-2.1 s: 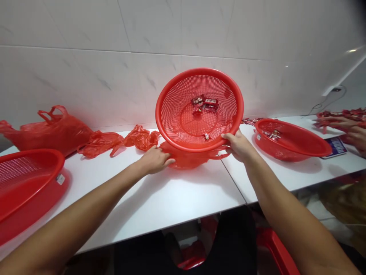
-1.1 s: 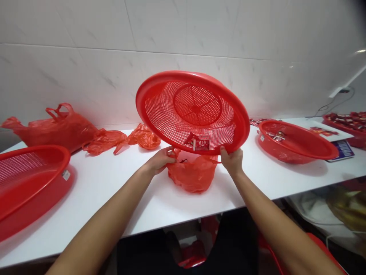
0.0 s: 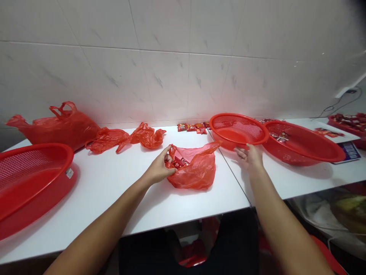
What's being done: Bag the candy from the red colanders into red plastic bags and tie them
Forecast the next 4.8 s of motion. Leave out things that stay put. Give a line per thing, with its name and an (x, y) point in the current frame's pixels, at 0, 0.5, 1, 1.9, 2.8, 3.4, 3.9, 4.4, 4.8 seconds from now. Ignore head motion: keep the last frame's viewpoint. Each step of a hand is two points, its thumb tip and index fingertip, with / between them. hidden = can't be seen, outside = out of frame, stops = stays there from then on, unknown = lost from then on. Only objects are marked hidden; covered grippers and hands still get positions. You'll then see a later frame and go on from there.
red plastic bag: (192, 168) (185, 166) (174, 156) (179, 188) (177, 187) (164, 197) outside hidden hidden
left hand: (176, 170)/(172, 145) (160, 149)/(162, 140) (132, 149)/(130, 145) (169, 154)/(164, 156) (163, 156)/(165, 159) (179, 194)/(168, 160) outside outside (132, 161)/(124, 158)
right hand: (244, 146)/(243, 146) (216, 143)/(214, 144) (210, 123)/(211, 126) (167, 137)/(174, 152) (191, 173)/(183, 167) (166, 181)/(173, 192) (155, 182)/(157, 184) (177, 159)/(180, 163) (178, 158)/(180, 162)

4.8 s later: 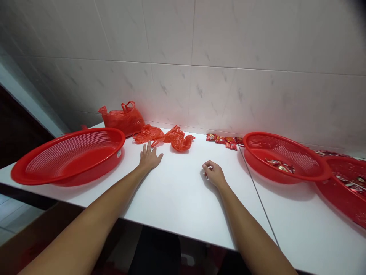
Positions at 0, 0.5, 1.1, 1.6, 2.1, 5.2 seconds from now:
red plastic bag: (149, 135) (173, 150) (190, 176) (211, 201) (222, 200) (225, 194)
left hand: (162, 154)/(156, 150) (185, 183)/(185, 172) (191, 186)/(194, 184) (198, 187)/(195, 190) (203, 182)/(210, 181) (248, 165)/(247, 162)
right hand: (203, 165)/(203, 169) (195, 169)/(197, 162) (205, 177)/(205, 175) (241, 197)/(245, 181) (250, 191)/(247, 173) unknown

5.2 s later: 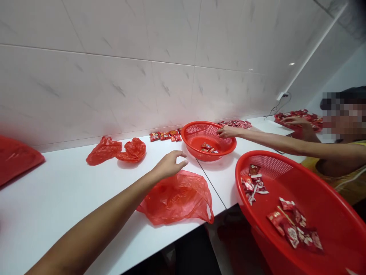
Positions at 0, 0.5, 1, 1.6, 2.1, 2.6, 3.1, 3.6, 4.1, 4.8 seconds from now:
large red colander: hidden (216, 173) (128, 154) (127, 150) (139, 144) (231, 129) (263, 169) (224, 152) stops
red plastic bag: (177, 198) (163, 202) (158, 203) (136, 186) (141, 185) (141, 185) (140, 186) (141, 189) (123, 183) (139, 188)
bunch of wrapped candies: hidden (205, 179) (143, 164) (130, 173) (138, 183) (139, 184) (138, 185) (127, 190) hidden hidden
left hand: (188, 161)/(187, 158) (147, 194)/(142, 177) (127, 185)/(126, 189) (105, 184)/(105, 182) (107, 184)/(112, 173) (108, 186)/(111, 179) (105, 188)/(105, 182) (107, 183)/(107, 188) (94, 155)/(101, 147) (131, 156)/(131, 163)

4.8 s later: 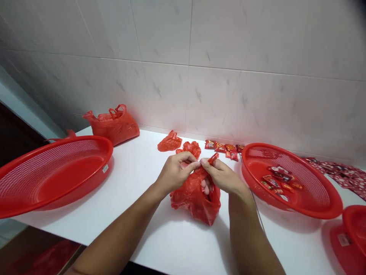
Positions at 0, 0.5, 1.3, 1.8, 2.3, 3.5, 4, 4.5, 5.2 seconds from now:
red plastic bag: (196, 196) (204, 196) (193, 191) (186, 182) (194, 194) hidden hidden hidden hidden
red plastic bag: (190, 149) (190, 149) (190, 149) (190, 149) (190, 149) (190, 149) (191, 155) (192, 171) (206, 169)
left hand: (201, 163)/(198, 169) (206, 187)/(210, 175) (186, 161)/(190, 170) (167, 164)/(165, 167) (190, 169)/(186, 155) unknown
right hand: (200, 159)/(200, 174) (203, 178)/(197, 179) (194, 164)/(195, 171) (212, 171)/(217, 182) (189, 176)/(198, 185) (198, 186)/(195, 184) (190, 170)/(190, 165) (202, 183)/(199, 180) (225, 173)/(227, 175)

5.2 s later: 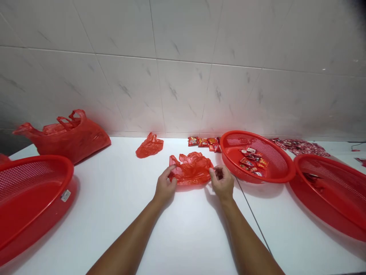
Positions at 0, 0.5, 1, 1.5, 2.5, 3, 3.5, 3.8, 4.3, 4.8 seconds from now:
red plastic bag: (192, 170) (190, 167) (186, 178) (189, 191) (195, 218) (200, 222) (207, 218) (204, 222) (214, 224) (211, 214)
left hand: (175, 179)/(178, 166) (176, 174)/(170, 163) (188, 185)/(193, 183) unknown
right hand: (211, 170)/(212, 171) (211, 174)/(213, 180) (204, 184)/(204, 195) (193, 219)/(190, 227) (201, 213)/(203, 205) (209, 224)/(213, 229) (219, 250)/(208, 201) (203, 246)/(203, 210) (272, 214)/(269, 209) unknown

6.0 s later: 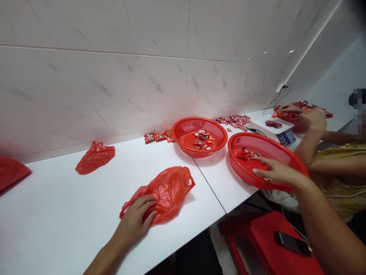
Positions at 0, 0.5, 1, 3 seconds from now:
left hand: (155, 211)/(157, 204) (154, 212)/(156, 206) (154, 212)/(157, 206) (136, 205)/(127, 195)

